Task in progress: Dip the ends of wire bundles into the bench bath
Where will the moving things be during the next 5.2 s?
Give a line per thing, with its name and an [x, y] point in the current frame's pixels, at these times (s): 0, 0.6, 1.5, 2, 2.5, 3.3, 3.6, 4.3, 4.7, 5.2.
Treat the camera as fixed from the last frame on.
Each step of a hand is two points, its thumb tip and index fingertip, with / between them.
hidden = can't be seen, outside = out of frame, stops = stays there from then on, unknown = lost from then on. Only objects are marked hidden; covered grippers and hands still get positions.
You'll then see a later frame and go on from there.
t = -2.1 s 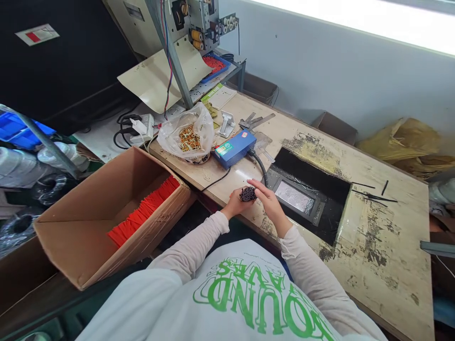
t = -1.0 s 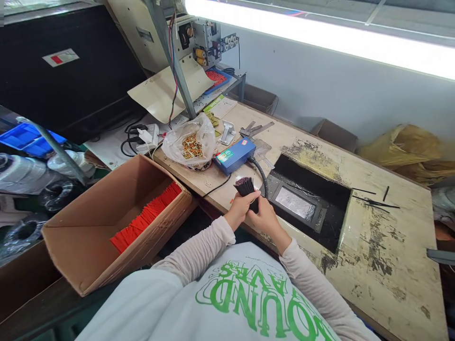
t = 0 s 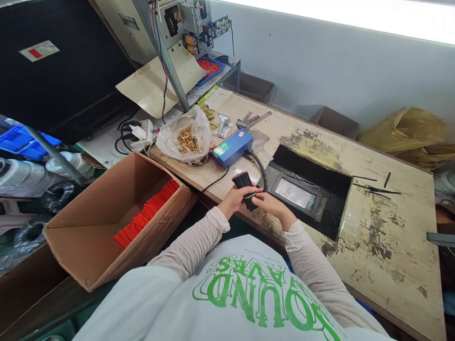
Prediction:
bundle of black wires: [245, 189] [250, 190] [243, 190] [241, 196] [237, 196] [240, 200] [242, 199] [245, 195] [233, 199] [242, 183]
flat metal scraper strip: [265, 152] [265, 152] [265, 152] [263, 155] [303, 173] [296, 182] [312, 192] [285, 165] [268, 147] [270, 148]
left hand: [257, 189]/[254, 186] [258, 197]/[254, 188] [257, 196]/[254, 193] [255, 198]/[252, 195] [251, 198]/[247, 195] [253, 203]/[249, 200] [257, 202]/[252, 199] [261, 204]/[255, 203] [249, 201]/[245, 200] [254, 189]/[248, 183]
right hand: [250, 201]/[250, 200] [248, 202]/[250, 185] [268, 174]/[268, 169] [267, 161]/[270, 162] [308, 180]/[303, 178] [303, 186]/[297, 185] [317, 195]/[314, 194] unknown

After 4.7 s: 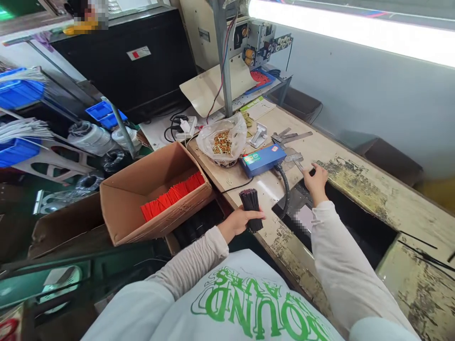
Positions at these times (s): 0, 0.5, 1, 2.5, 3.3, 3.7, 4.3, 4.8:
bundle of black wires: [251, 209] [264, 197] [267, 210] [267, 211] [271, 206] [274, 208] [271, 208] [272, 212]
left hand: [267, 218]/[262, 214] [276, 207]/[270, 199] [279, 218]/[281, 213] [274, 220]/[274, 211] [285, 206]/[281, 206] [288, 208]/[283, 208] [283, 211]/[280, 208] [284, 216]/[281, 213]
right hand: [305, 167]/[308, 167] [258, 214]/[258, 209] [261, 232]/[260, 223] [266, 219]/[266, 203] [289, 215]/[283, 211] [294, 217]/[285, 217] [279, 238]/[274, 228] [279, 241]/[275, 233]

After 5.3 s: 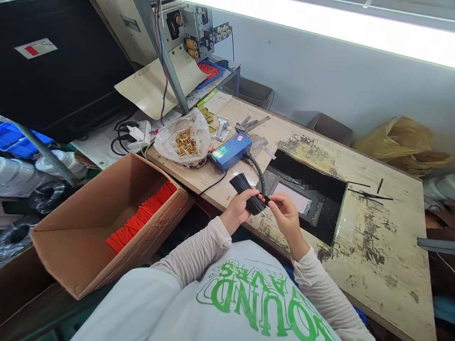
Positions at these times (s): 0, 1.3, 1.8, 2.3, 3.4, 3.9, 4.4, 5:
bundle of black wires: [248, 193] [253, 195] [274, 195] [291, 190] [288, 189] [289, 188] [286, 211] [273, 199]
left hand: [260, 194]/[256, 192] [264, 191]/[261, 192] [263, 193]/[261, 191] [242, 200]/[241, 192] [242, 201]/[242, 194] [242, 201]/[242, 194] [242, 200]/[242, 193] [269, 215]/[270, 189]
right hand: [274, 203]/[271, 199] [272, 200]/[266, 199] [290, 191]/[289, 197] [294, 185]/[296, 188] [290, 184]/[293, 185] [290, 184]/[293, 185] [291, 202]/[297, 206] [281, 191]/[280, 200]

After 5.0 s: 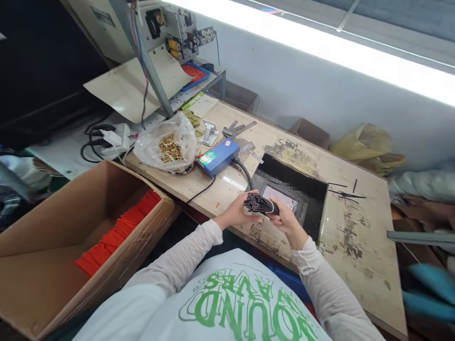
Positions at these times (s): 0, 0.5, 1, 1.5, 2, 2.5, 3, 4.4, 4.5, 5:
bundle of black wires: [262, 205] [235, 202] [237, 205] [234, 203] [249, 203] [289, 200] [285, 199] [286, 196] [287, 195] [287, 209]
left hand: [259, 221]/[259, 195] [248, 208]/[247, 207] [247, 215]/[244, 206] [249, 206]/[246, 204] [261, 198]/[261, 202] [235, 208]/[231, 199] stops
right hand: [269, 197]/[269, 205] [245, 209]/[250, 202] [237, 217]/[240, 200] [249, 211]/[251, 204] [267, 207]/[263, 210] [299, 196]/[298, 200] [292, 193]/[295, 194] [291, 191]/[294, 192] [293, 190]/[296, 192] [287, 209]/[291, 215]

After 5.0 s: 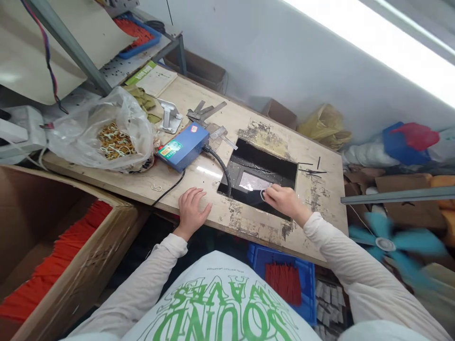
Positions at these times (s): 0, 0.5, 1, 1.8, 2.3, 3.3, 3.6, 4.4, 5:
bundle of black wires: [264, 196] [231, 201] [218, 202] [234, 214] [242, 214] [216, 202] [214, 200] [227, 215] [233, 212]
left hand: [210, 204]/[207, 195] [238, 197]/[237, 191] [229, 216]/[224, 195] [252, 223]/[249, 213] [259, 229]/[251, 220] [235, 207]/[227, 199] [227, 215]/[221, 192] [243, 215]/[241, 206] [254, 229]/[247, 217]
right hand: [264, 197]/[267, 201] [251, 203]/[245, 201] [242, 210]/[243, 203] [224, 237]/[225, 227] [228, 234]/[221, 226] [225, 224]/[220, 213] [225, 216]/[225, 203] [225, 235]/[222, 227] [219, 238]/[219, 232]

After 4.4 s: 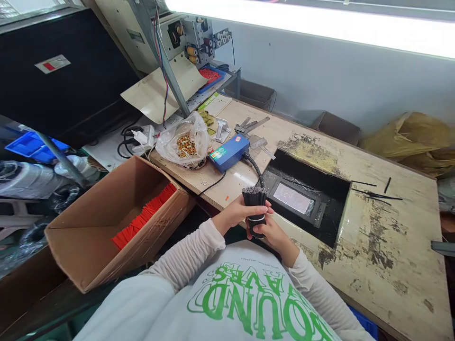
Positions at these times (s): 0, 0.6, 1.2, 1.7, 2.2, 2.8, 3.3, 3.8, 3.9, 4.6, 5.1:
bundle of black wires: [255, 210] [262, 209] [258, 210] [254, 214] [236, 220] [219, 217] [232, 219] [240, 200] [239, 200] [233, 213] [236, 224]
left hand: [269, 210]/[270, 205] [278, 225]/[274, 215] [271, 213]/[269, 215] [259, 209]/[263, 212] [235, 217]/[248, 216] [215, 217]/[231, 218] [228, 213]/[247, 201] [252, 210]/[249, 194] [253, 205]/[251, 196] [246, 213]/[246, 205] [246, 225]/[247, 211]
right hand: [252, 229]/[250, 221] [246, 231]/[247, 226] [251, 239]/[252, 238] [254, 244]/[249, 242] [239, 251]/[233, 245] [223, 248]/[221, 245] [241, 231]/[230, 238] [254, 212]/[254, 204] [248, 213]/[251, 203] [246, 215]/[243, 201] [236, 214]/[224, 206]

